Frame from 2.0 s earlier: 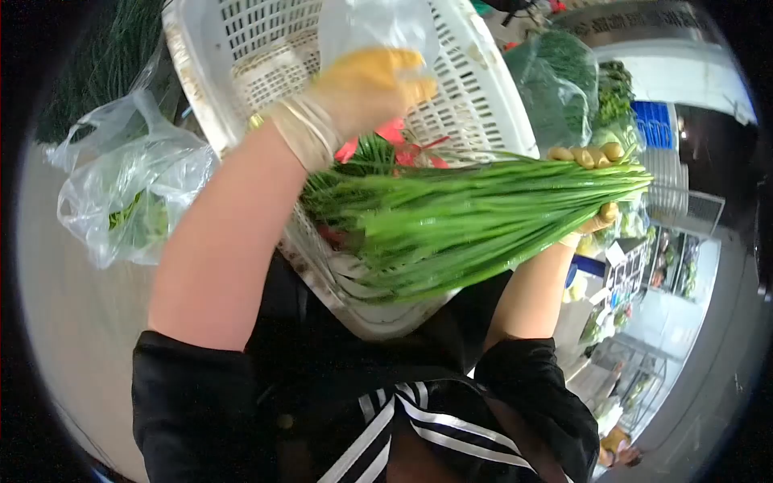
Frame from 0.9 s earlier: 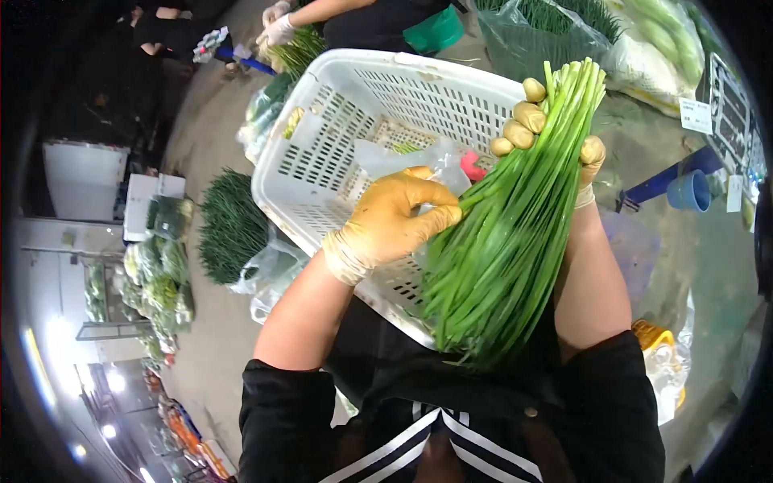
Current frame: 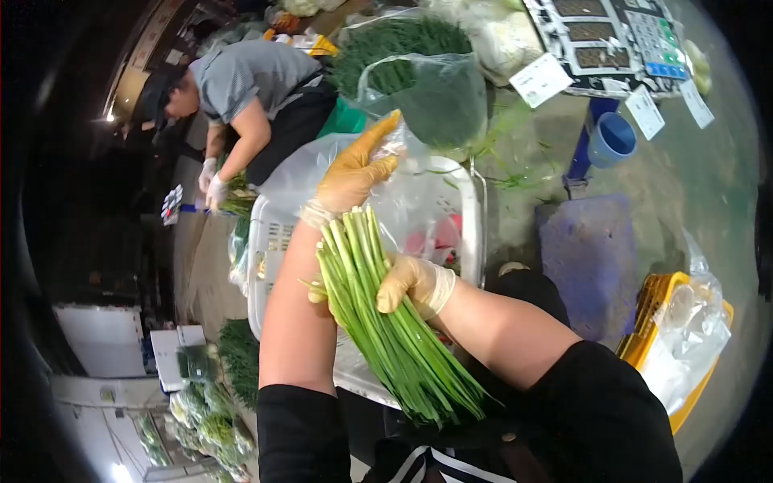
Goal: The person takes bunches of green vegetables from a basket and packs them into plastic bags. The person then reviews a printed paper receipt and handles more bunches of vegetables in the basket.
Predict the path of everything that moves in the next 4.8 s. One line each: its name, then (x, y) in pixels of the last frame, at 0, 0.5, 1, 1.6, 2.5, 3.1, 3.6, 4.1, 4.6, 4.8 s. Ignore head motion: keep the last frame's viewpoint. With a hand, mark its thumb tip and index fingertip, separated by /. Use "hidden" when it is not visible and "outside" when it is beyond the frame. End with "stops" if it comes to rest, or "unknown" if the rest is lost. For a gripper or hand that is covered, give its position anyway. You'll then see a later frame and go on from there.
clear plastic bag: (362, 193) (360, 195) (317, 243) (329, 227) (316, 357) (356, 462) (331, 479) outside (326, 480) (321, 480)
large bunch of garlic chives: (393, 320) (385, 308) (387, 326) (378, 326) (350, 350) (388, 458) (407, 433) (390, 437) (400, 427) (402, 424)
left hand: (398, 160)/(396, 122) (256, 203)/(247, 169) (295, 334)/(232, 253) (228, 226)/(225, 198) (234, 429)/(239, 415) (262, 481)/(260, 453) outside/(294, 473) outside outside outside
right hand: (392, 307)/(316, 273) (376, 282)/(317, 244) (358, 273)/(325, 265) (351, 278)/(323, 275) (389, 238)/(383, 231) (434, 444)/(436, 435) (401, 398)/(398, 382) (420, 434)/(382, 419) (412, 403)/(391, 389) (397, 389)/(400, 380)

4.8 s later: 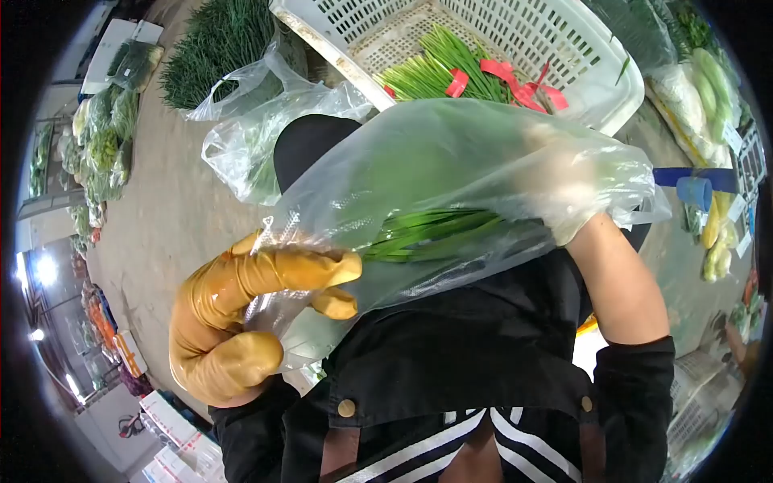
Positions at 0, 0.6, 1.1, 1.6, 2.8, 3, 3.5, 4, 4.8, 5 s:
clear plastic bag: (447, 193) (478, 193) (505, 193) (509, 191) (515, 197) (494, 213) (499, 225) (575, 175) (412, 7) outside
large bunch of garlic chives: (453, 199) (464, 207) (476, 196) (466, 201) (486, 202) (466, 206) (502, 239) (577, 202) (408, 2) outside
left hand: (249, 375)/(321, 263) (278, 332)/(317, 206) (331, 318)/(311, 175) (327, 284)/(296, 177) (319, 255)/(276, 111) (312, 299)/(268, 137) (281, 288)/(259, 160) outside outside outside
right hand: (521, 148)/(519, 143) (479, 210)/(497, 143) (486, 278)/(492, 225) (501, 206)/(504, 162) (462, 189)/(467, 164) (411, 162)/(407, 153) (498, 246)/(499, 249) (626, 174)/(633, 161) outside (507, 16)/(496, 26)

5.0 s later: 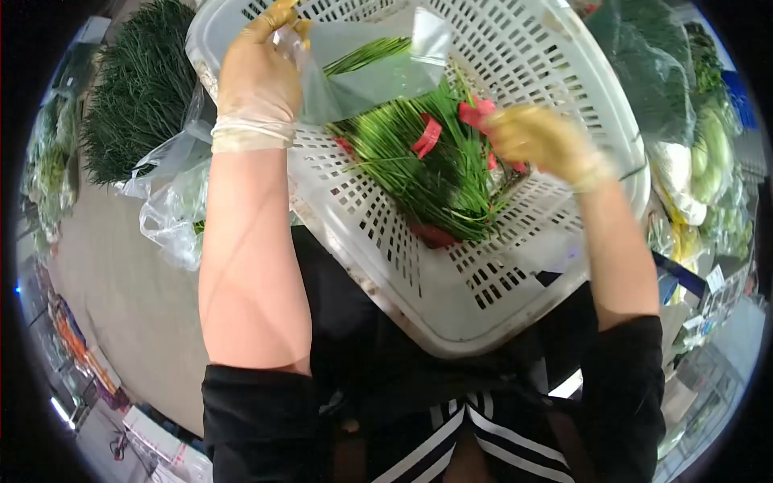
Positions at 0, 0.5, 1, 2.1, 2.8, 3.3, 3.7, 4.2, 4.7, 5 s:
clear plastic bag: (368, 66) (346, 32) (345, 28) (410, 58) (491, 132) (519, 144) (530, 139) (486, 119) (464, 130) (601, 193)
large bunch of garlic chives: (368, 60) (337, 29) (337, 26) hidden (486, 130) (484, 124) (482, 119) (480, 114) (458, 127) (601, 185)
small bunch of garlic chives: (396, 167) (396, 175) (399, 188) (530, 144) (550, 198) (517, 188) (510, 195) (517, 202) (574, 206) (564, 305)
left hand: (283, 18)/(300, 4) (258, 19)/outside (263, 16)/(296, 1) (355, 42)/(397, 48) (542, 208)/(540, 159) (494, 181)/(517, 147) (488, 212)/(515, 153) (501, 223)/(507, 170) (437, 103)/(386, 48) (577, 253)/outside
right hand: (531, 117)/(509, 123) (359, 134)/(369, 114) (355, 134)/(356, 117) (600, 122)/(606, 110) (592, 166)/(581, 134) (564, 168)/(547, 131) (565, 163)/(545, 126) (547, 179)/(545, 129) (617, 135)/(607, 115) (604, 201)/(568, 170)

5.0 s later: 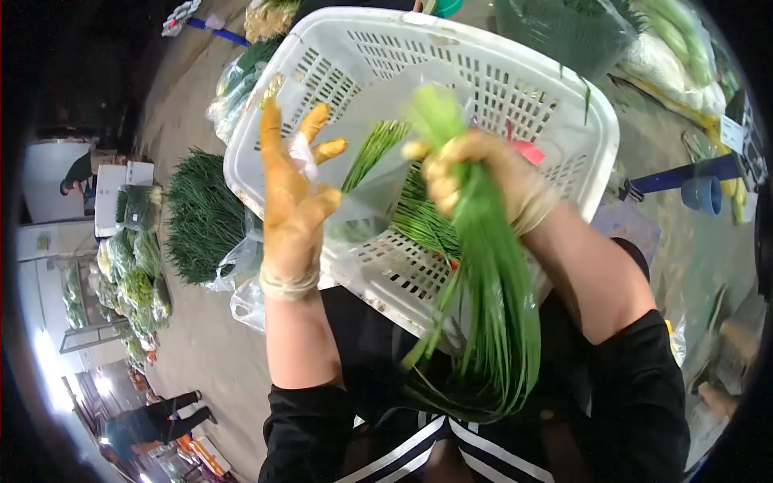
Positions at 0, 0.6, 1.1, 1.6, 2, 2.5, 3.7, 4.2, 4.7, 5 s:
clear plastic bag: (380, 157) (550, 342) outside hidden (671, 326) (652, 298) (659, 300) hidden outside outside
large bunch of garlic chives: (372, 155) (525, 362) (624, 379) (673, 382) (695, 382) (643, 293) (656, 303) hidden outside outside
small bunch of garlic chives: (483, 254) (479, 420) (407, 328) (585, 229) (647, 278) (630, 284) hidden hidden hidden hidden
left hand: (339, 200)/(283, 103) (399, 459)/(379, 322) unknown
right hand: (445, 153)/(414, 153) (479, 296)/(463, 309) (515, 206)/(488, 204) (705, 228)/(702, 190) (682, 316)/(682, 298) (621, 287)/(619, 284) (649, 343)/(661, 331) unknown

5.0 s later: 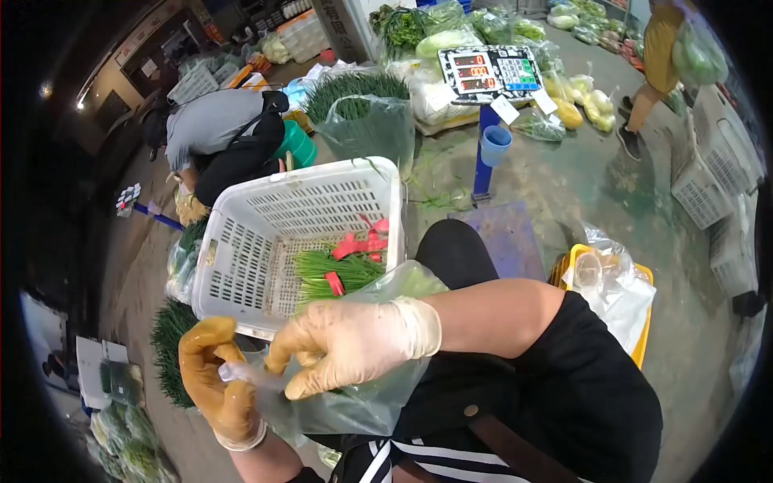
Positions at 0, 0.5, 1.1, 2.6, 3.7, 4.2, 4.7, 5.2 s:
clear plastic bag: (362, 368) (384, 327) (365, 315) (379, 293) (283, 365) (295, 384) (302, 370) (322, 354)
large bunch of garlic chives: (380, 362) (402, 317) (381, 316) hidden hidden hidden (285, 372) (328, 361)
left hand: (261, 377)/(227, 332) (307, 383)/(294, 298) (213, 335)/(229, 358) (311, 356)/(320, 332) (265, 317)/(315, 309) (311, 371)/(304, 344) (323, 367)/(299, 326) (292, 375)/(317, 359)
right hand: (294, 397)/(274, 367) (275, 340)/(281, 333) (402, 209)/(382, 190) (265, 403)/(264, 395) (325, 352)/(307, 349) (284, 311)/(276, 332) (312, 317)/(310, 326) (340, 293)/(344, 299)

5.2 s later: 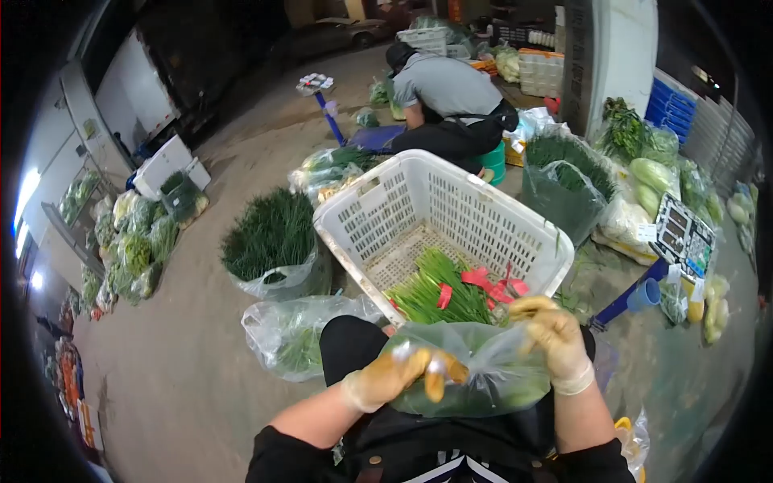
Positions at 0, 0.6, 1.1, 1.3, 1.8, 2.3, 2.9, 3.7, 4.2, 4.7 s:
clear plastic bag: (469, 368) (439, 375) (438, 380) (434, 375) (487, 374) (498, 367) (464, 366) (442, 368) (409, 384) (236, 438)
large bunch of garlic chives: (469, 377) (436, 375) (432, 376) (423, 365) (493, 373) (504, 369) (464, 368) (434, 366) (406, 390) (237, 437)
white printed paper label: (699, 291) (699, 291) (699, 291) (699, 291) (699, 291) (697, 291) (650, 257) (434, 348) hidden hidden
left hand: (437, 368)/(456, 367) (469, 353)/(468, 320) (466, 391)/(482, 371) (461, 382)/(481, 372) (455, 376)/(450, 374) (458, 397)/(472, 379) (454, 400)/(471, 380) (443, 406)/(457, 390) (396, 356)/(398, 342) (225, 441)/(218, 431)
right hand: (523, 334)/(519, 340) (480, 346)/(475, 321) (492, 371)/(485, 360) (474, 354)/(460, 348) (467, 359)/(464, 354) (694, 294)/(689, 294) (656, 262)/(651, 247) (452, 344)/(443, 316) (600, 309)/(591, 299) (555, 250)/(543, 239)

